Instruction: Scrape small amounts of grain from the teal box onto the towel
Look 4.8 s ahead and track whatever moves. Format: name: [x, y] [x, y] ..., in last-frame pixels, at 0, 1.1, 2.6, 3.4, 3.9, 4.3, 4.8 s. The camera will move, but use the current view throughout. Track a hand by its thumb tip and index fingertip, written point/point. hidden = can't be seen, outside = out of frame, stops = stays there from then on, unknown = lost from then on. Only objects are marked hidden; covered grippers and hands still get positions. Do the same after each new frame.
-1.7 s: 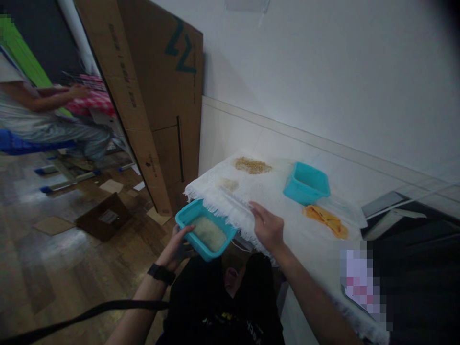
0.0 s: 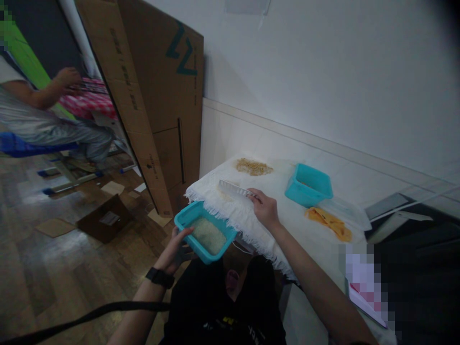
white slotted plastic scraper: [234, 191] [226, 187] [235, 201] [230, 208] [227, 178] [225, 180] [221, 185]
right hand: [251, 195]/[245, 192] [241, 193]/[236, 190] [251, 214]/[242, 206] [249, 217]/[240, 208] [240, 182]/[235, 175] [237, 186]/[232, 176] [233, 190]/[226, 184]

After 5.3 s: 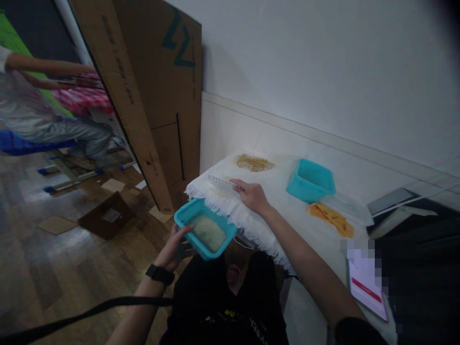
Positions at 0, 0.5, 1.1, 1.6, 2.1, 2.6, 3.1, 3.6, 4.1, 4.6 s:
white slotted plastic scraper: [222, 184] [216, 200] [216, 201] [227, 198] [217, 209] [219, 207] [242, 178] [232, 180] [231, 180] [230, 188]
right hand: [236, 188]/[228, 182] [233, 205]/[222, 200] [232, 206]/[219, 200] [245, 204]/[236, 198] [234, 217]/[224, 210] [233, 219]/[224, 210] [254, 180]/[250, 175] [244, 181]/[239, 178] [244, 184]/[238, 180] [243, 192]/[236, 189]

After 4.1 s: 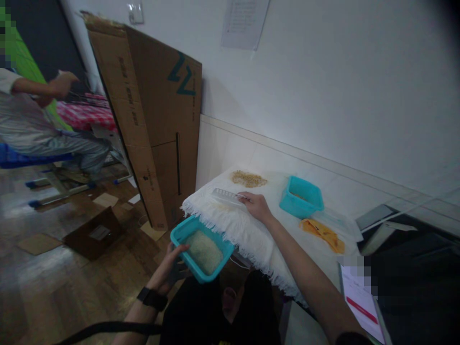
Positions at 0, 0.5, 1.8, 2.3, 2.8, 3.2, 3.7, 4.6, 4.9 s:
white slotted plastic scraper: [227, 196] [226, 204] [234, 208] [228, 220] [240, 232] [226, 236] [237, 220] [224, 217] [213, 222]
right hand: [240, 200]/[234, 197] [239, 208]/[232, 205] [245, 215]/[239, 209] [239, 227]/[234, 221] [256, 240]/[249, 234] [256, 258]/[239, 247] [251, 230]/[244, 224] [240, 227]/[231, 221] [230, 236]/[222, 228]

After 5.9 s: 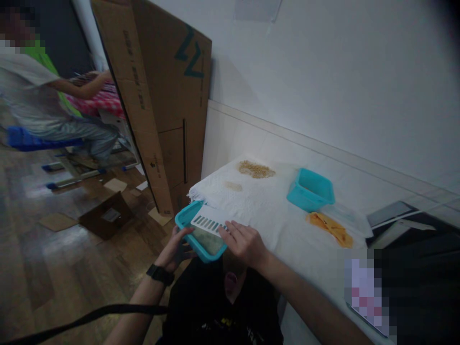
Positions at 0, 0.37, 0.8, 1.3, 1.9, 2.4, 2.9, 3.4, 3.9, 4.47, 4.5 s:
white slotted plastic scraper: [211, 220] [246, 187] [248, 189] [236, 202] [235, 194] [225, 208] [221, 204] [238, 200] [258, 207] [242, 222] [242, 222]
right hand: [226, 235]/[219, 231] [257, 193]/[254, 189] [257, 193]/[253, 188] [251, 214]/[243, 207] [247, 200]/[242, 196] [241, 216]/[233, 210] [237, 212]/[226, 205] [249, 208]/[244, 202] [268, 202]/[271, 196] [252, 217]/[255, 207] [253, 216]/[255, 206]

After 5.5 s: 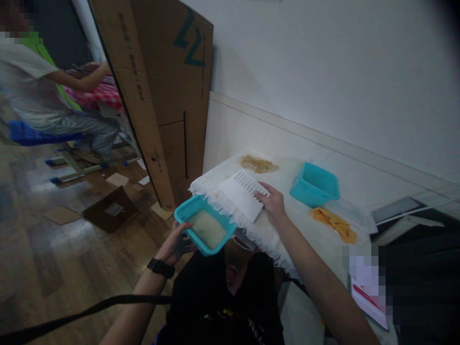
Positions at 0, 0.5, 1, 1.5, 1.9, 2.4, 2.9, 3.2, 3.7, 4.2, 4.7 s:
white slotted plastic scraper: [243, 194] [232, 198] [253, 170] [233, 177] [235, 186] [235, 179] [228, 192] [227, 186] [231, 189] [255, 197] [243, 211]
right hand: [251, 192]/[255, 184] [240, 195]/[241, 187] [256, 168]/[256, 164] [244, 178]/[239, 175] [243, 189]/[235, 185] [247, 183]/[240, 179] [241, 194]/[232, 191] [239, 187]/[232, 183] [246, 192]/[240, 187] [263, 197]/[264, 189] [251, 208]/[253, 198]

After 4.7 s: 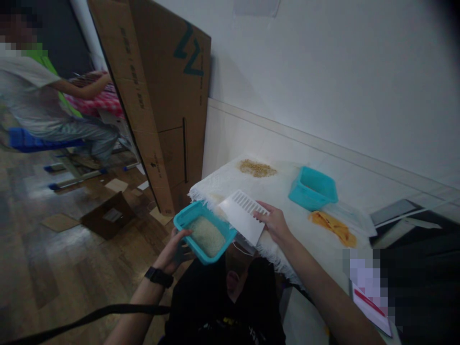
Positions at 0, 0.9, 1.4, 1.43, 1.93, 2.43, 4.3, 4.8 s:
white slotted plastic scraper: [243, 216] [237, 205] [238, 190] [237, 191] [226, 201] [230, 198] [350, 229] hidden
right hand: [251, 213]/[252, 203] [244, 202]/[245, 193] [245, 188]/[249, 180] [245, 188]/[247, 180] [236, 196]/[237, 186] [235, 197]/[237, 189] [339, 199]/[338, 200] unknown

